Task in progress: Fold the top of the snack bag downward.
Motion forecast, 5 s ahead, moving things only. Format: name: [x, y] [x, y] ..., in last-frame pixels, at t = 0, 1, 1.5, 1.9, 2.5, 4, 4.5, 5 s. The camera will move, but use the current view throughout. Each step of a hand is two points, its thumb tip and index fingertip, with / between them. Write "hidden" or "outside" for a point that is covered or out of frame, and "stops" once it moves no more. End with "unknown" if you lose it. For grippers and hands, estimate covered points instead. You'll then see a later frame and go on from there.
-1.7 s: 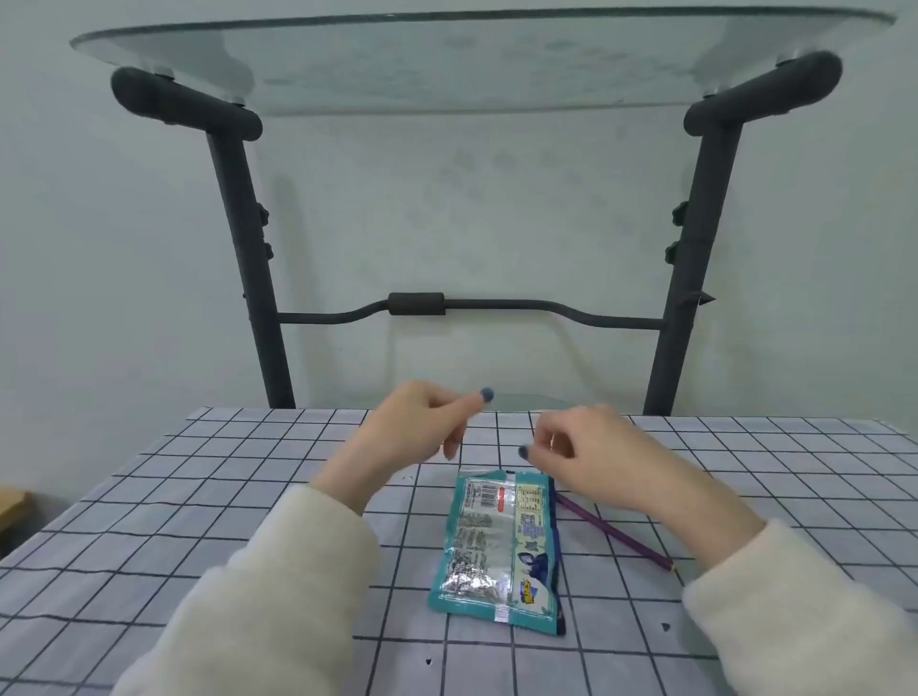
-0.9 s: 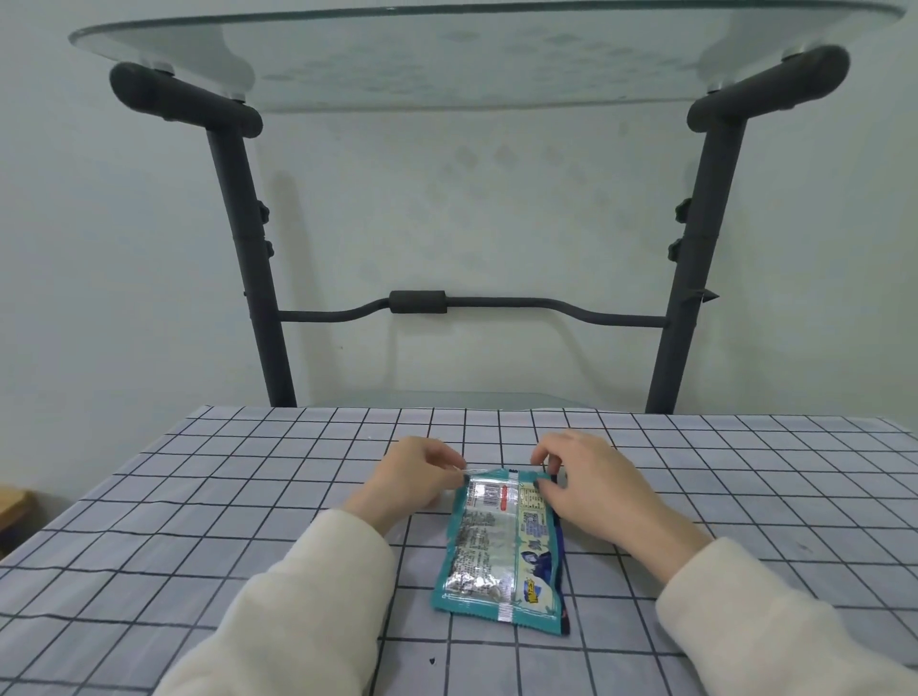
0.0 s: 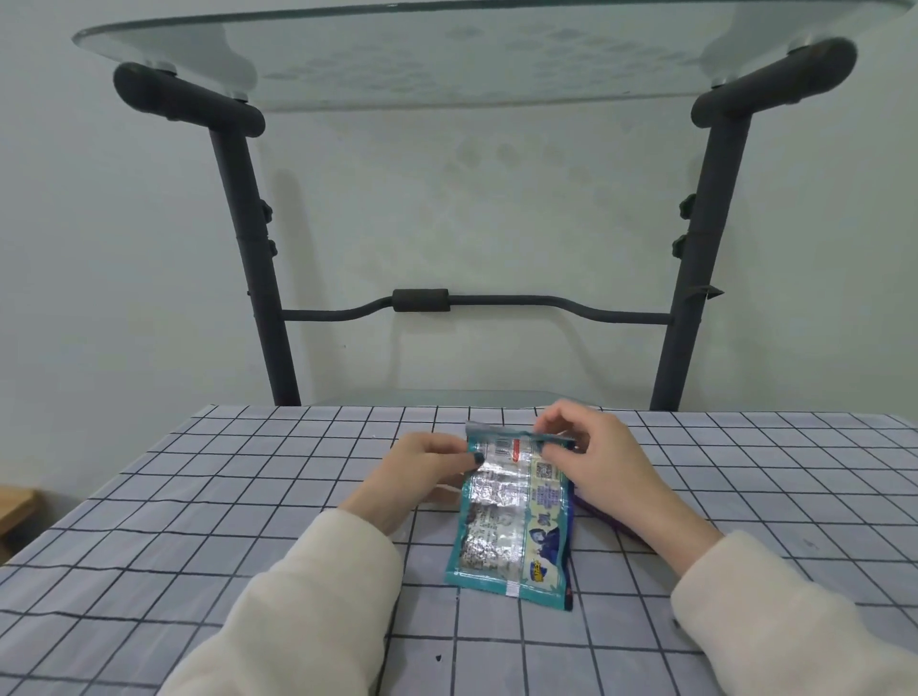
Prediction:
teal snack bag: [514, 514] [516, 491] [514, 502] [507, 498] [510, 500] [503, 483] [488, 513] [488, 471]
left hand: [478, 463]/[486, 467] [491, 451]/[487, 454] [484, 436]/[486, 442] [481, 434]/[479, 439] [480, 439]/[476, 441] [474, 431]/[482, 438] [501, 435]/[519, 432] [475, 414]/[517, 439]
right hand: [544, 449]/[534, 441] [546, 420]/[535, 418] [550, 436]/[538, 431] [530, 417]/[526, 432] [518, 445]/[524, 450] [538, 433]/[522, 439] [514, 426]/[485, 387] [518, 417]/[510, 422]

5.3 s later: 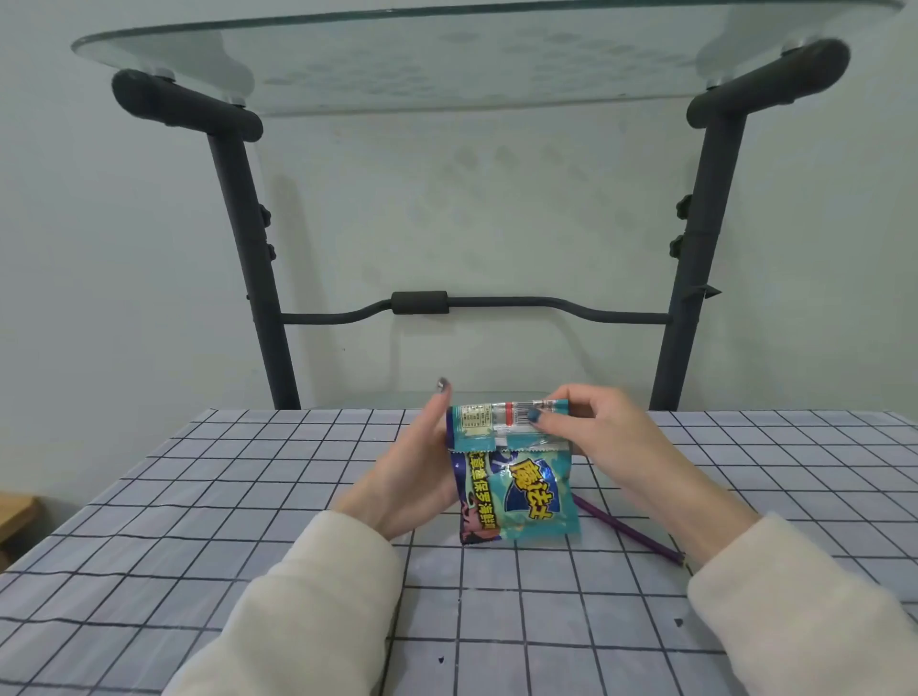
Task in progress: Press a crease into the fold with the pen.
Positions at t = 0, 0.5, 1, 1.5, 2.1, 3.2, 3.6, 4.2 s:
teal snack bag: [512, 471] [489, 482] [475, 487] [478, 485] [479, 492] [478, 501] stops
purple pen-like sealing stick: [610, 521] [610, 521] [607, 496] [579, 440] [590, 443] [590, 434] [583, 455] [578, 458]
left hand: [461, 387]/[517, 418] [485, 450]/[486, 448] [469, 453]/[467, 453] [473, 454]/[468, 454] [476, 457]/[473, 455] stops
right hand: [530, 414]/[535, 427] [551, 427]/[533, 439] [552, 480]/[548, 478] [553, 430]/[532, 417] [547, 442]/[526, 427] [549, 444]/[522, 431] [544, 453]/[519, 444] [546, 459]/[521, 450]

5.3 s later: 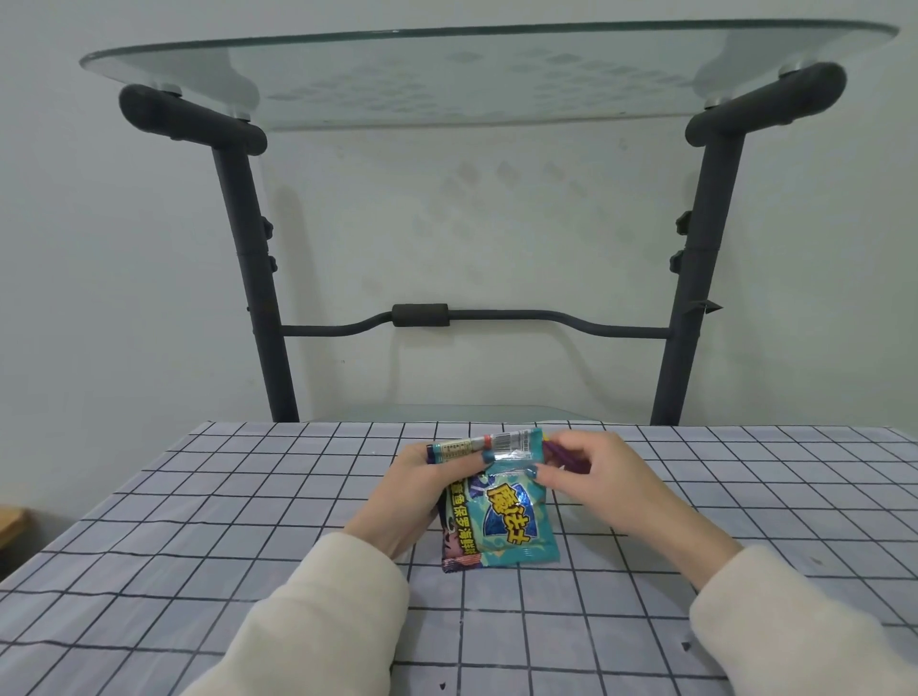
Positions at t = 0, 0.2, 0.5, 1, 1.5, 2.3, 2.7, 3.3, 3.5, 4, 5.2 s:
teal snack bag: [495, 501] [502, 500] [489, 491] [490, 494] [489, 504] [488, 515] [487, 524] [493, 519] [494, 523] [496, 528] [505, 505]
purple pen-like sealing stick: [574, 459] [572, 454] [573, 449] [592, 465] [593, 469] [596, 469] [595, 472] [588, 472] [588, 472] [585, 475] [579, 460]
left hand: [491, 466]/[491, 463] [492, 472]/[494, 466] [485, 463]/[490, 450] [481, 460]/[487, 451] [484, 467]/[490, 459] [484, 478]/[488, 474] [486, 488]/[496, 480] [491, 485]/[509, 464] [494, 479]/[512, 469] [499, 482]/[520, 482] [496, 464]/[505, 461]
right hand: [530, 469]/[527, 466] [532, 464]/[529, 462] [533, 439]/[522, 460] [542, 456]/[527, 485] [544, 465]/[520, 469] [546, 462]/[523, 462] [547, 465]/[523, 462] [547, 466]/[530, 463] [551, 463]/[529, 468] [535, 479]/[530, 487] [530, 460]/[532, 476]

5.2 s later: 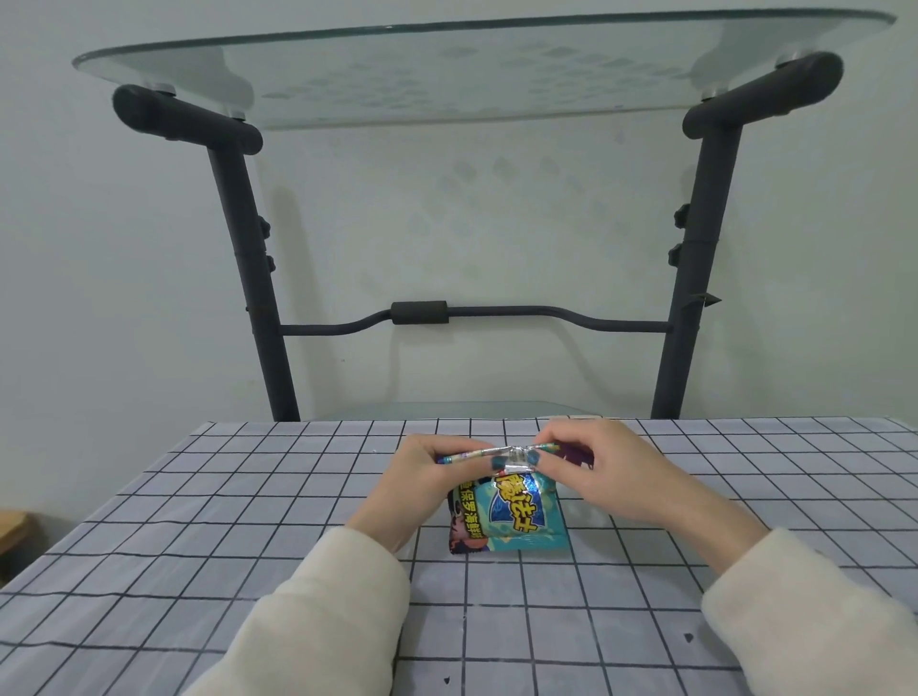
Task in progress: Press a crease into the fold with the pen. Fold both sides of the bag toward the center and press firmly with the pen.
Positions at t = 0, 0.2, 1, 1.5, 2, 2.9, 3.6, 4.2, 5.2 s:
teal snack bag: [506, 501] [508, 497] [506, 510] [532, 546] [535, 573] [533, 590] [532, 605] [534, 608] [572, 645]
purple pen-like sealing stick: [579, 455] [584, 450] [617, 471] [681, 511] [676, 522] [674, 530] [671, 531] [669, 534] [684, 528]
left hand: [497, 460]/[506, 456] [497, 457]/[508, 451] [510, 465]/[519, 462] [530, 497]/[540, 496] [552, 510]/[559, 514] [562, 518]/[564, 528] [572, 532]/[569, 546] [572, 520]/[569, 526] [584, 540]/[583, 555]
right hand: [531, 455]/[533, 471] [536, 446]/[537, 465] [579, 461]/[566, 465] [613, 495]/[583, 486] [605, 511]/[580, 510] [591, 517]/[586, 519] [590, 533]/[583, 533] [594, 535]/[579, 530] [606, 540]/[589, 538]

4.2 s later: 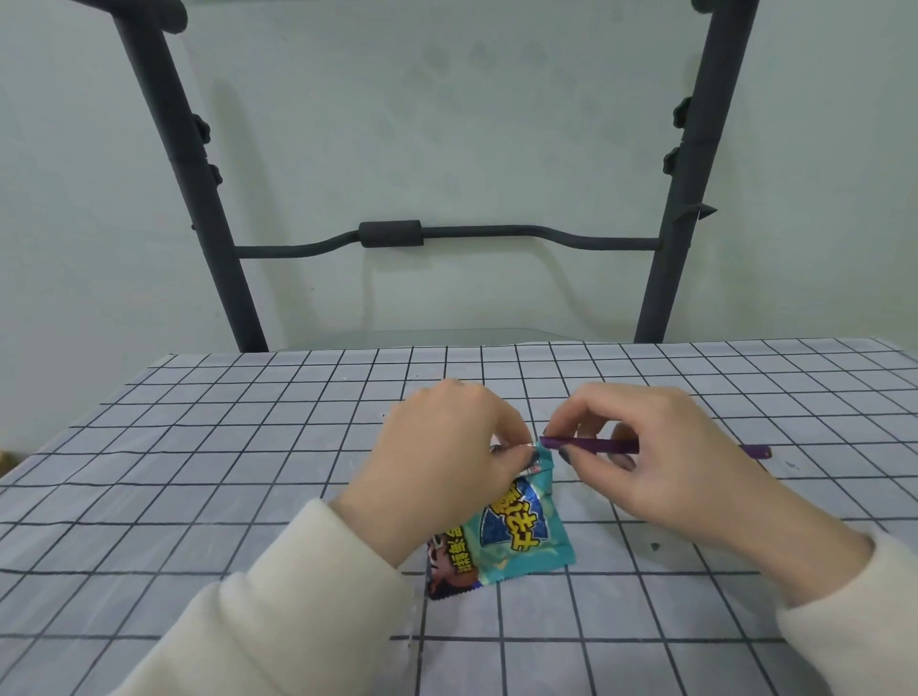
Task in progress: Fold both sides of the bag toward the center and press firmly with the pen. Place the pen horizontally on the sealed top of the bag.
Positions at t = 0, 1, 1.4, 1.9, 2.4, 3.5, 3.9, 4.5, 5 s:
teal snack bag: [499, 522] [535, 556] [500, 520] [535, 506] [517, 486] [533, 530] [537, 495] [543, 490] [560, 499]
purple pen-like sealing stick: [641, 446] [658, 438] [656, 418] [615, 431] [643, 411] [643, 436] [647, 424] [654, 427] [642, 428]
left hand: [542, 436]/[538, 443] [553, 455]/[552, 470] [538, 435]/[524, 451] [554, 414]/[540, 410] [506, 425]/[515, 426] [521, 452]/[540, 455] [522, 424]/[521, 415] [532, 420]/[530, 412] [559, 442]/[555, 454]
right hand: [563, 450]/[547, 445] [575, 454]/[556, 452] [612, 418]/[577, 435] [556, 446]/[577, 461] [596, 394]/[562, 390] [578, 439]/[542, 436] [593, 417]/[565, 417] [598, 416]/[574, 409] [579, 419]/[560, 414]

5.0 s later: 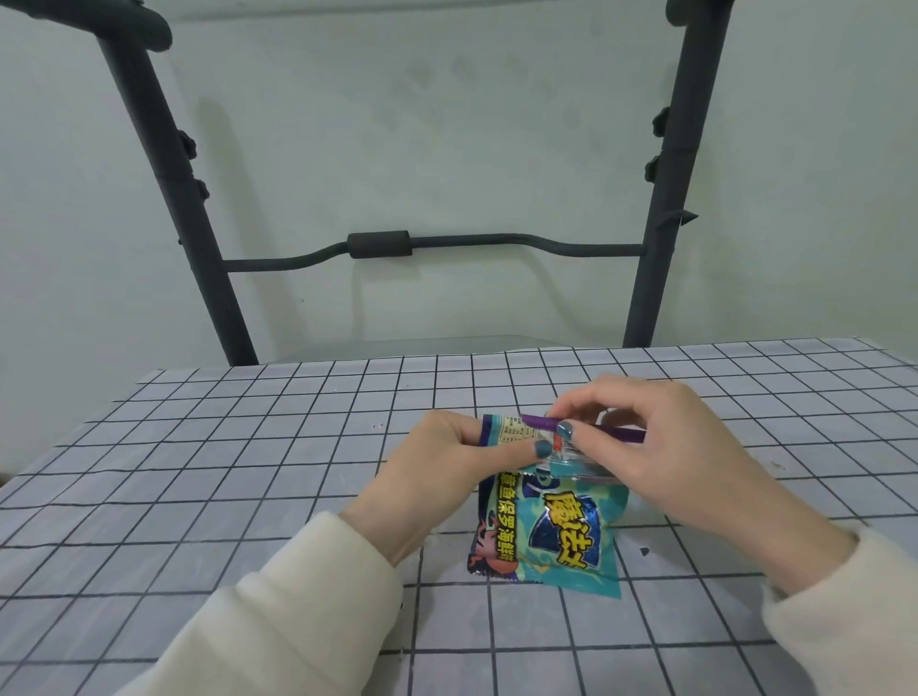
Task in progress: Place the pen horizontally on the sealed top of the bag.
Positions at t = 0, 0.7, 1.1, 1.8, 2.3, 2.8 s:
teal snack bag: [549, 507] [494, 455] [501, 457] [511, 463] [519, 465] [522, 461]
purple pen-like sealing stick: [627, 433] [550, 385] [534, 387] [517, 386] [501, 392] [497, 387]
left hand: [546, 449]/[543, 461] [482, 404]/[482, 417] [492, 408]/[488, 421] [501, 411]/[496, 427] [507, 416]/[505, 434] [505, 413]/[502, 434]
right hand: [565, 426]/[547, 421] [630, 383]/[614, 382] [620, 388]/[604, 383] [625, 385]/[606, 382] [613, 391]/[592, 387] [613, 385]/[591, 378]

